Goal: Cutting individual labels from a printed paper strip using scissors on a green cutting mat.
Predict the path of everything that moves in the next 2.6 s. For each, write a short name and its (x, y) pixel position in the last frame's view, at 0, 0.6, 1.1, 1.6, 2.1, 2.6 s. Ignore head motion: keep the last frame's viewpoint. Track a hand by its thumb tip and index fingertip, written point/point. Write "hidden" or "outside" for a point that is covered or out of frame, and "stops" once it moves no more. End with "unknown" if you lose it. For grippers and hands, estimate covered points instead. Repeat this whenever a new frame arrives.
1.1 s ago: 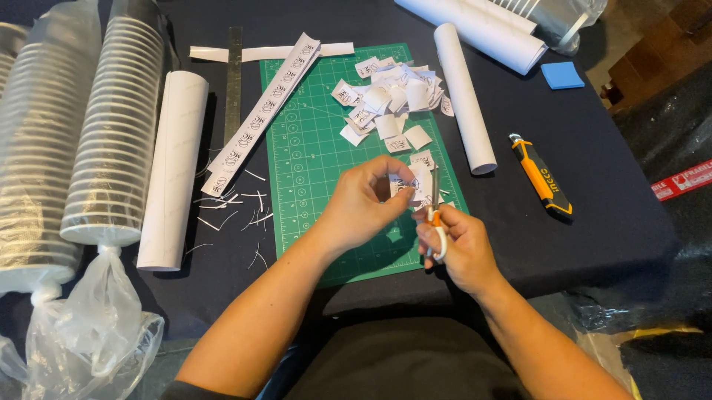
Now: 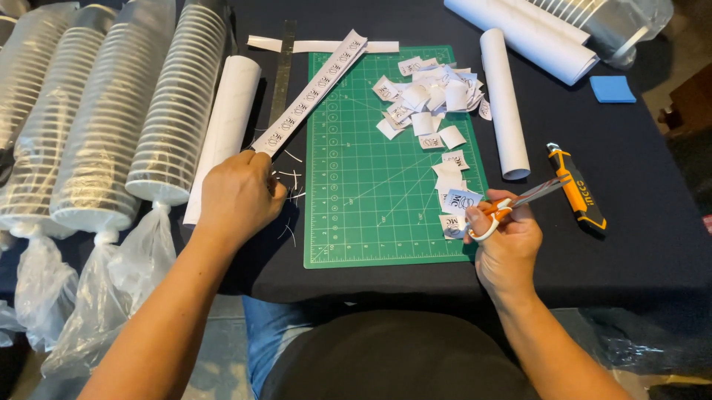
left hand: (273, 180)/(262, 181) (283, 183)/(287, 172) (289, 173)/(299, 165) (308, 173)/(307, 174) (273, 171)/(268, 164) (339, 188)/(338, 187)

